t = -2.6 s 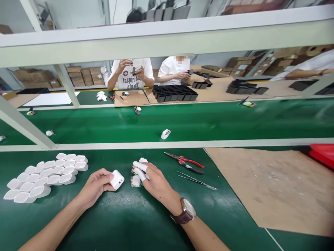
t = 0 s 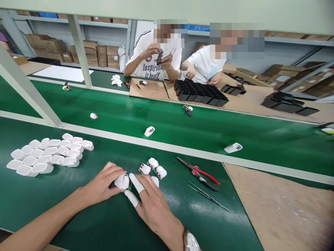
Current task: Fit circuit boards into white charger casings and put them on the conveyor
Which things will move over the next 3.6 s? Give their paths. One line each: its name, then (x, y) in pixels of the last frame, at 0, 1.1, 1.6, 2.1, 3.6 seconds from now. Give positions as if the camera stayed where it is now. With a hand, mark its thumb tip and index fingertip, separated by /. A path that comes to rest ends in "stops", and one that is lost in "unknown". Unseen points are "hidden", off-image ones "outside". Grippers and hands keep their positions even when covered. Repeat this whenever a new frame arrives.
white charger casing: (122, 183) (118, 185) (122, 184) (121, 184) (121, 122)
circuit board with white pad: (94, 116) (94, 116) (94, 116) (94, 116) (145, 126)
circuit board with white pad: (4, 107) (4, 107) (4, 107) (4, 107) (100, 119)
left hand: (122, 186)/(128, 174) (116, 196)/(123, 178) (121, 188)/(126, 183) (120, 189)/(125, 181) (104, 126)/(106, 122)
right hand: (134, 191)/(128, 185) (127, 191)/(123, 178) (126, 191)/(118, 181) (127, 190)/(121, 176) (144, 131)/(142, 126)

